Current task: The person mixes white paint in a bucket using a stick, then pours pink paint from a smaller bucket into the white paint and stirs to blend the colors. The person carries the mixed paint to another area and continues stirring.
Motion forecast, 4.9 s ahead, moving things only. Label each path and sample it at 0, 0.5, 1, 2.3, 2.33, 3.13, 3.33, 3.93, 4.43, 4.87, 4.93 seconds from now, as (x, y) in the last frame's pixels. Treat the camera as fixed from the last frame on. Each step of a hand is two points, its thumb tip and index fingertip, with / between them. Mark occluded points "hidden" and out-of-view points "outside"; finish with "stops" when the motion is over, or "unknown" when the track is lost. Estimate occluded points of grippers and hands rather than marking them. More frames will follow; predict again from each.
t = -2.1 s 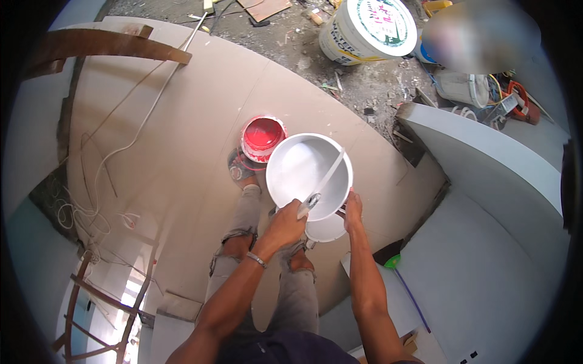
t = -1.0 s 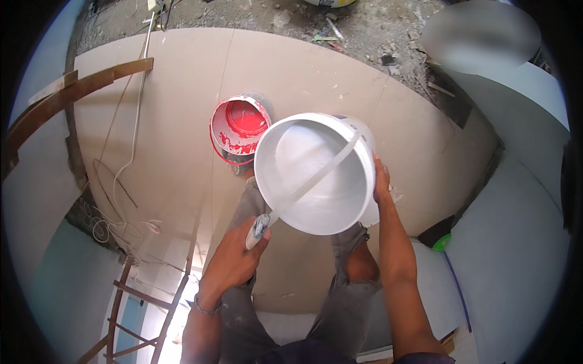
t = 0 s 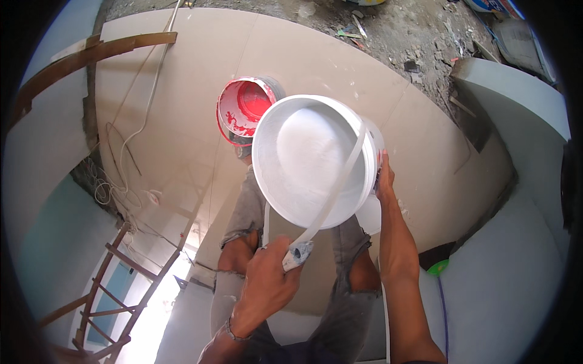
large white paint bucket with blue label: (316, 161) (311, 164) (299, 162) (296, 154) (296, 154) (293, 152) stops
paintbrush: (294, 258) (305, 257) (292, 254) (275, 241) (274, 242) (270, 242) (267, 241) (264, 243) (260, 245) stops
left hand: (302, 250)/(294, 254) (303, 258)/(302, 248) (290, 257)/(283, 252) (270, 246)/(265, 235) (269, 246)/(264, 235) (263, 248)/(259, 230) (260, 249)/(256, 225) (258, 250)/(253, 231) (253, 250)/(250, 235) stops
right hand: (386, 152)/(375, 160) (382, 157)/(375, 170) (378, 166)/(368, 176) (382, 171)/(376, 180) (382, 171)/(376, 180) (382, 181)/(376, 187) (380, 183)/(375, 189) (381, 188)/(376, 195) (383, 193)/(379, 199) stops

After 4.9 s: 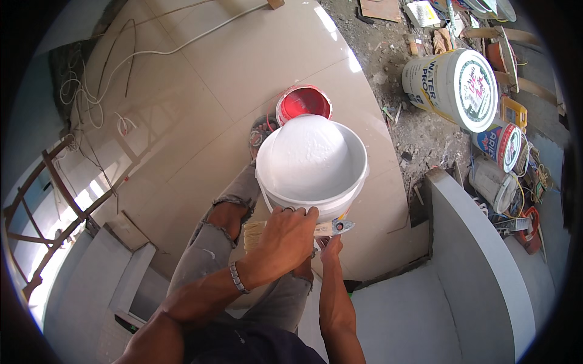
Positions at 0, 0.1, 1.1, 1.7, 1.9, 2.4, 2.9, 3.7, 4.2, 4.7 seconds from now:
left hand: (306, 233)/(308, 222) (306, 233)/(308, 221) (306, 231)/(310, 217) (305, 231)/(310, 213) (305, 231)/(310, 213) (303, 233)/(308, 213) (302, 234)/(305, 215) (305, 235)/(305, 220) (311, 234)/(309, 223) (318, 238)/(317, 227)
right hand: (342, 225)/(330, 229) (342, 225)/(330, 229) (342, 228)/(330, 231) (343, 228)/(331, 231) (344, 228)/(331, 232) (344, 228)/(332, 232) (344, 227)/(333, 231) (347, 225)/(333, 230) (353, 218)/(338, 223) (356, 209)/(340, 213)

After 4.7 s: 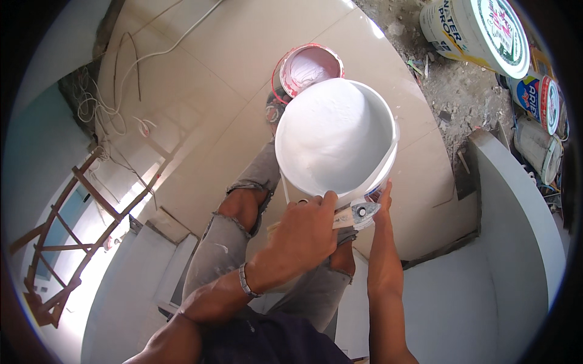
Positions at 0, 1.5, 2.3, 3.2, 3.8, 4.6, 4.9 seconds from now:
paintbrush: (339, 219) (336, 195) (335, 172) (412, 227) (389, 81) (337, 86) (317, 95)
left hand: (330, 222)/(328, 209) (329, 203)/(333, 184) (331, 181)/(323, 174) (364, 196)/(320, 180) (362, 194)/(324, 185) (368, 196)/(330, 187) (372, 192)/(336, 188)
right hand: (391, 180)/(376, 186) (385, 174)/(376, 173) (316, 224)/(325, 216) (411, 235)/(432, 209) (387, 64)/(389, 74) (332, 74)/(338, 79) (308, 85)/(316, 89)

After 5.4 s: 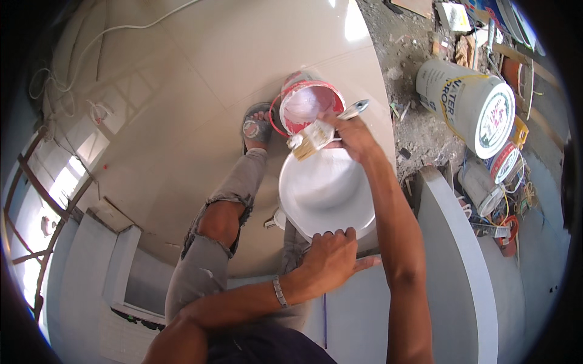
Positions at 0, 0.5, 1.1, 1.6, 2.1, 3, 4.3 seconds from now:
large white paint bucket with blue label: (328, 194) (337, 209) (330, 210) (321, 206) (325, 201) stops
paintbrush: (321, 133) (417, 214) (356, 293) (370, 277) (344, 153) (311, 168) (177, 171)
left hand: (375, 261)/(342, 245) (360, 261)/(338, 254) (349, 254)/(333, 254) (321, 270)/(318, 256) (264, 223)/(261, 203) (270, 185)/(269, 177) (176, 179)/(176, 181)
right hand: (323, 115)/(322, 120) (438, 214)/(428, 204) (368, 294)/(364, 289) (382, 276)/(377, 270) (345, 161)/(346, 155) (306, 182)/(310, 171) (291, 233)/(291, 234)

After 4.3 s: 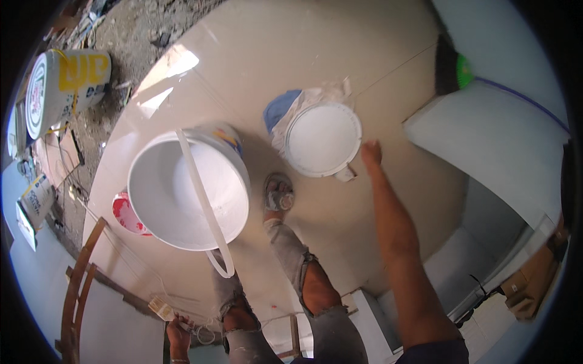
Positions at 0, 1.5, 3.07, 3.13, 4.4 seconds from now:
small red paint pail: (128, 213) (128, 213) (128, 213) (128, 213) (144, 206)
paintbrush: (166, 311) (155, 300) (162, 303) (161, 303) (169, 308)
round white bucket lid: (322, 139) (370, 199) (199, 178) (199, 176) (170, 186)
right hand: (364, 142)/(370, 141) (415, 253)/(427, 211) (226, 235)/(219, 226) (228, 235)/(221, 226) (169, 219)/(174, 212)

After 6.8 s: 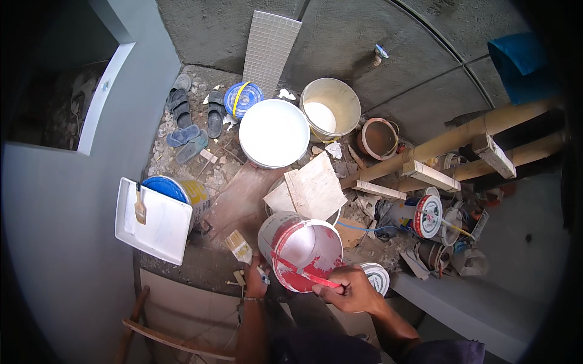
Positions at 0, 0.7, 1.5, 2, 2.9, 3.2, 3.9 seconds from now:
small red paint pail: (301, 251) (286, 95) (275, 97) (275, 88) (272, 117) stops
paintbrush: (242, 249) (244, 168) (249, 159) (243, 149) (211, 151) (223, 150) (202, 153)
left hand: (258, 254)/(261, 254) (263, 170)/(259, 171) (270, 165)/(265, 163) (261, 155)/(258, 154) (228, 159)/(226, 162) (240, 158)/(237, 160) (219, 160)/(217, 164)
right hand: (319, 289)/(333, 293) (290, 134)/(296, 135) (289, 125)/(288, 120) (292, 125)/(289, 122) (276, 130)/(278, 132) (272, 133)/(273, 133) (258, 135)/(259, 134)

